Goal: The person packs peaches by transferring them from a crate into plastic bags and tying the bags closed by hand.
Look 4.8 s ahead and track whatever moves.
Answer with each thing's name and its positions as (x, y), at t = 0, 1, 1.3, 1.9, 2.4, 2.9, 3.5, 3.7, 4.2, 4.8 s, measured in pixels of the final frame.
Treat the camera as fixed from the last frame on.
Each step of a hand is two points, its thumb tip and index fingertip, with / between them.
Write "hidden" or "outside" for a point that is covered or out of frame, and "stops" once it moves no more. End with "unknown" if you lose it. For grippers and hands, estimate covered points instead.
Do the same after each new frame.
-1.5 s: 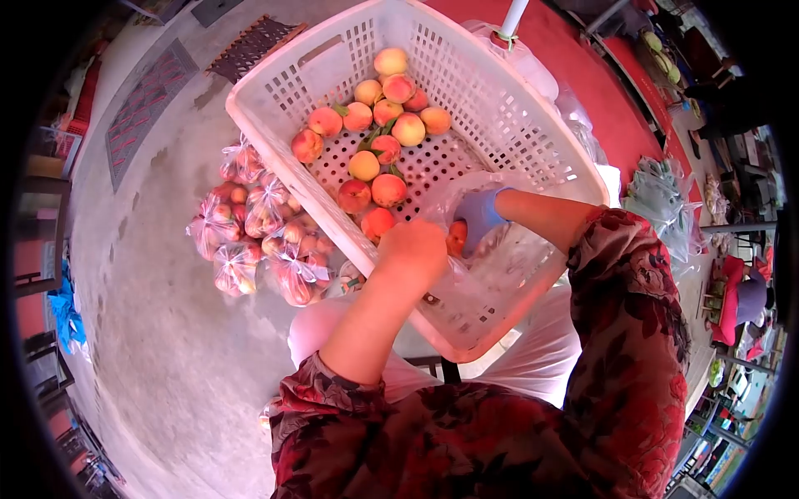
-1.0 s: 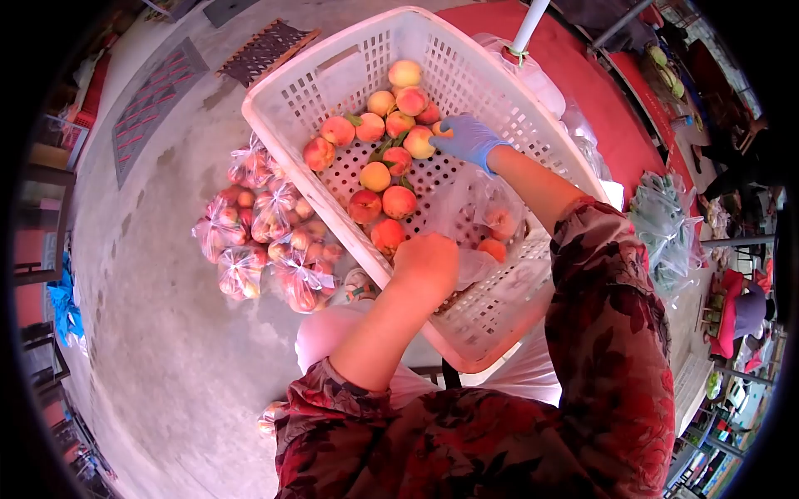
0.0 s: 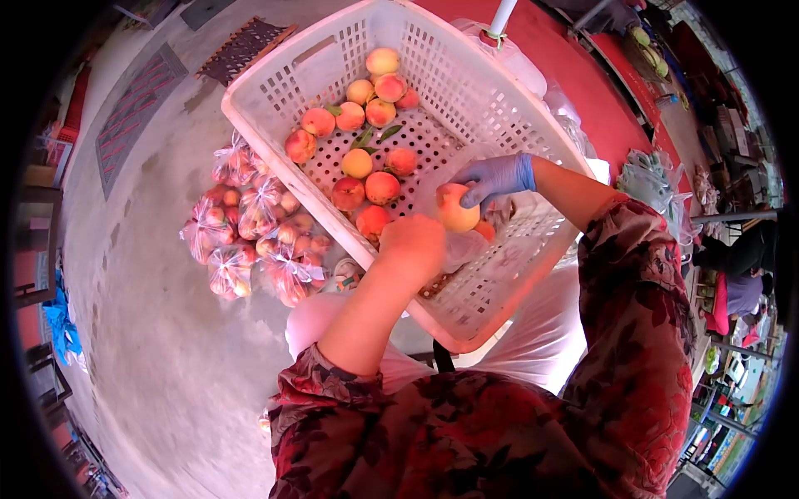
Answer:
clear plastic bag: (464, 218) (429, 206) (446, 206) (440, 211) (430, 192) (448, 206) (454, 198) (453, 205) (423, 192) (439, 194)
red peach with leaf: (401, 161) (423, 164) (430, 166) hidden hidden hidden hidden hidden hidden hidden
round yellow peach: (357, 163) (357, 163) (357, 163) (357, 163) (357, 163) (357, 163) (357, 163) (357, 163) (377, 133) (396, 97)
large red-orange peach: (382, 188) (371, 169) (472, 130) hidden hidden hidden hidden hidden hidden hidden
dark red peach: (348, 193) (348, 193) (348, 193) (348, 193) (339, 191) (423, 127) hidden hidden hidden hidden
bright red peach: (373, 222) (373, 222) (373, 222) (373, 222) (373, 222) (436, 133) hidden hidden hidden hidden
left hand: (429, 244)/(425, 245) (428, 249)/(428, 251) (426, 252)/(428, 249) (428, 255)/(429, 248) (427, 271)/(431, 270) (432, 249)/(429, 249) (432, 225)/(421, 223) (431, 224)/(417, 219) (426, 232)/(422, 227) (428, 225)/(415, 215)
right hand: (466, 208)/(448, 198) (369, 180)/(371, 159) (466, 105)/(435, 129) (438, 205)/(437, 194) (385, 214)/(348, 206) (443, 156)/(418, 140) (447, 229)/(443, 212) (425, 166)/(427, 164) (378, 147)/(380, 121) (389, 88)/(394, 90)

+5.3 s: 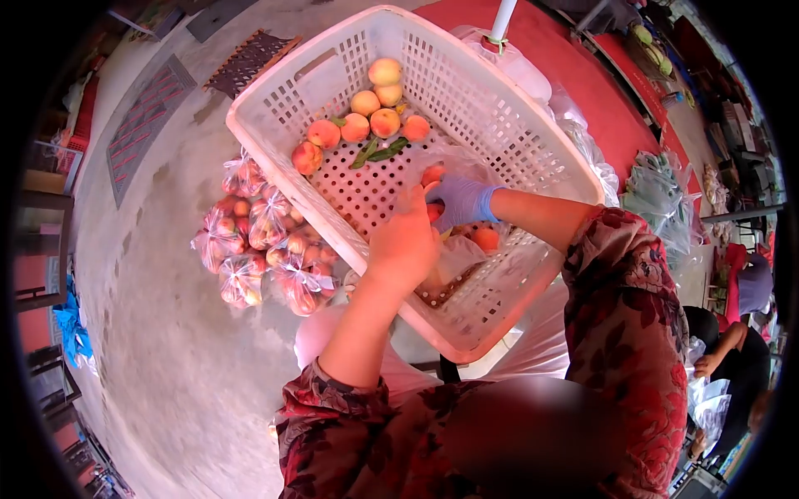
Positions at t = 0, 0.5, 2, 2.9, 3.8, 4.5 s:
clear plastic bag: (449, 212) (432, 203) (440, 212) (473, 213) (480, 186) (412, 166)
small red peach: (416, 127) (400, 111) hidden hidden hidden hidden
red and yellow peach: (385, 122) (384, 122) (438, 204) hidden hidden hidden
left hand: (426, 228)/(414, 195) (427, 233)/(422, 218) (423, 229)/(413, 229) (454, 318)/(452, 310) (400, 195)/(374, 199) (351, 174)/(356, 152)
right hand: (433, 226)/(434, 211) (379, 130)/(400, 111) (501, 213)/(479, 187) (502, 127)/(479, 129) (545, 125)/(512, 131) (386, 79)/(379, 62)

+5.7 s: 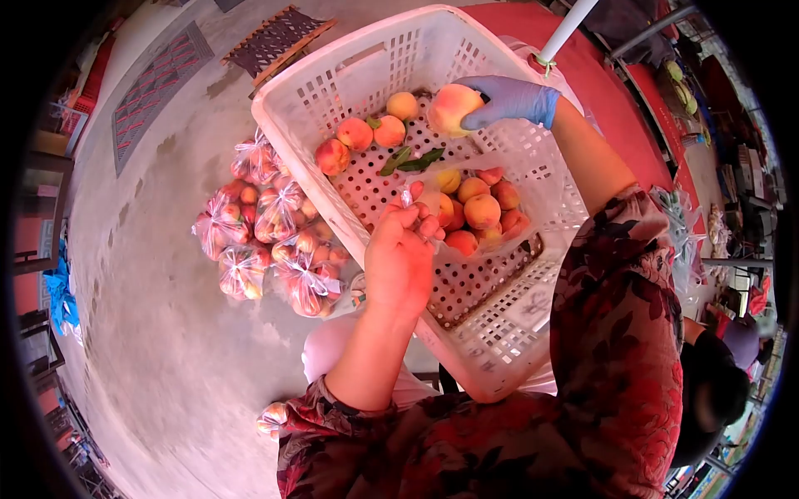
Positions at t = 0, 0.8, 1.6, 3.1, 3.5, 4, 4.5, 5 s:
clear plastic bag: (472, 212) (479, 234) (452, 208) (446, 211) (462, 210) (468, 220) (482, 228) (575, 237)
pale yellow peach: (454, 110) (462, 236) (454, 228) (458, 230) (460, 230) (455, 248) (455, 248) hidden
yellow and red peach: (402, 106) (402, 106) hidden (399, 118) (397, 151) stops
orange-pink peach: (388, 131) (388, 131) (417, 110) hidden hidden (504, 214) (526, 222) (630, 212)
left hand: (410, 209)/(419, 187) (420, 221)/(425, 201) (413, 209)/(422, 189) (425, 218)/(435, 195) (434, 218)/(446, 202) (439, 224)/(448, 207) (440, 222)/(450, 205) (492, 207)/(491, 192)
right hand: (469, 130)/(447, 105) (460, 210)/(456, 184) (418, 123)/(416, 99) (391, 132)/(405, 106) (490, 208)/(498, 201) (513, 242)/(500, 206) (536, 247)/(522, 197) (654, 229)/(647, 187)

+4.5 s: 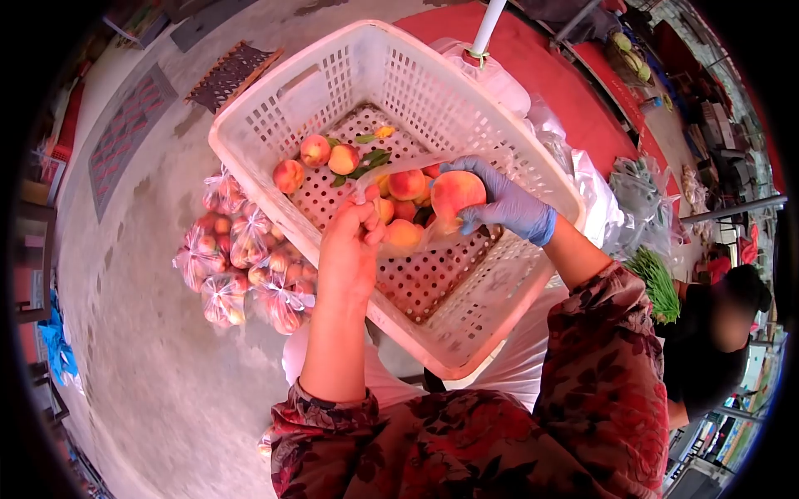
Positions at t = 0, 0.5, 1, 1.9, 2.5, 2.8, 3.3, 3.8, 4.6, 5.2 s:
clear plastic bag: (409, 206) (498, 195) (508, 177) (501, 175) (461, 195) (407, 205) (383, 209) (403, 216) (454, 255) (631, 466)
yellow and red peach: (343, 158) (343, 158) (343, 158) (343, 158) (343, 158) (343, 158) (355, 130) (432, 198) hidden hidden
orange-pink peach: (458, 196) (619, 165) (568, 132) (568, 174) hidden hidden hidden hidden hidden hidden
left hand: (366, 206)/(378, 191) (409, 182)/(411, 172) (471, 140)/(464, 134) (471, 131)/(460, 130) (399, 186)/(402, 176) (404, 250)/(412, 232) (394, 248)/(397, 220) (389, 242)/(391, 216) (355, 191)/(372, 177) unknown
right hand: (466, 214)/(446, 172) (584, 170)/(568, 133) (554, 132)/(560, 127) (552, 184)/(568, 172) (556, 152)/(538, 150) (371, 143)/(373, 134) (347, 132)/(356, 132) (459, 201)/(444, 151) (546, 137)/(537, 151) unknown

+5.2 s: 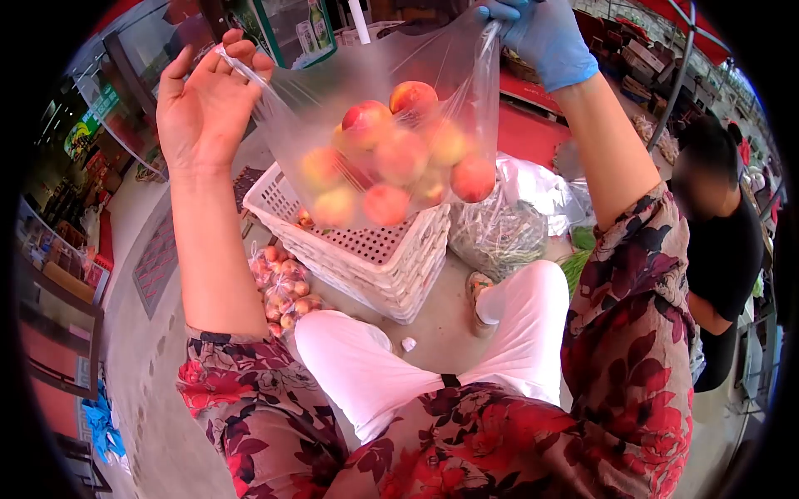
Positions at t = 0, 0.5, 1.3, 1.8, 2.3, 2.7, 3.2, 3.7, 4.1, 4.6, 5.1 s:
clear plastic bag: (390, 143) (499, 195) (500, 243) (493, 261) (486, 267) (485, 259) (484, 265) (485, 268) (483, 270) (475, 218) (157, 474)
left hand: (185, 60)/(242, 31) (442, 143)/(463, 139) (472, 260)/(477, 263) (460, 278)/(466, 279) (448, 276)/(450, 280) (464, 263)/(467, 255) (485, 285)/(485, 284) (485, 260)/(483, 261) (474, 283)/(462, 271) (499, 198)/(471, 157) (185, 412)/(119, 396)
right hand: outside (495, 123)/(474, 120) (485, 253)/(480, 262) (500, 255)/(501, 261) (509, 263)/(506, 272) (509, 258)/(506, 263) (492, 264)/(492, 272) (482, 292)/(485, 291) (487, 281)/(492, 284) (495, 154)/(505, 172) (132, 415)/(145, 411)

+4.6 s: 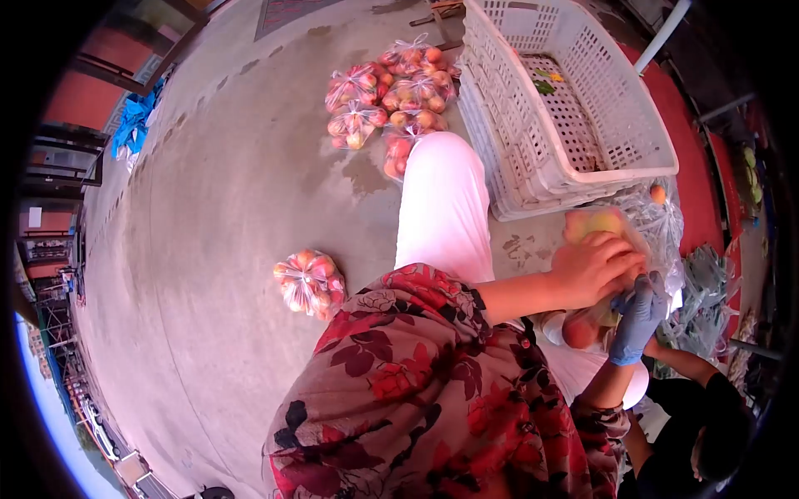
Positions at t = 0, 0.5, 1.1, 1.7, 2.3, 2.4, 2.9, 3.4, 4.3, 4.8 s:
white plastic crate: (568, 94) (568, 94) (568, 94) (568, 94) (568, 94) (568, 94) (542, 125) (539, 128) (529, 198) (531, 189)
clear plastic bag: (599, 268) (253, 261) (309, 231) (298, 215) (308, 209) stops
red-orange peach: (498, 55) (498, 55) (498, 55) (498, 55) (498, 55) (498, 55) (498, 55) (498, 55) (498, 55) (509, 165)
left hand: (619, 292)/(639, 259) (329, 244)/(267, 212) (290, 225)/(290, 223) (279, 211)/(285, 216) (298, 191)/(298, 188) (307, 168)/(307, 164) (512, 118)/(492, 111) (495, 136)/(495, 127) (479, 211)/(478, 185) (475, 213)/(474, 185)
right hand: (647, 277)/(638, 288) (280, 241)/(297, 241) (309, 210)/(310, 202) (315, 204)/(320, 203) (315, 184)/(314, 178) (333, 165)/(328, 156) (593, 196)/(608, 200) (576, 206)/(581, 202) (568, 303)/(574, 311) (505, 176)/(523, 155)

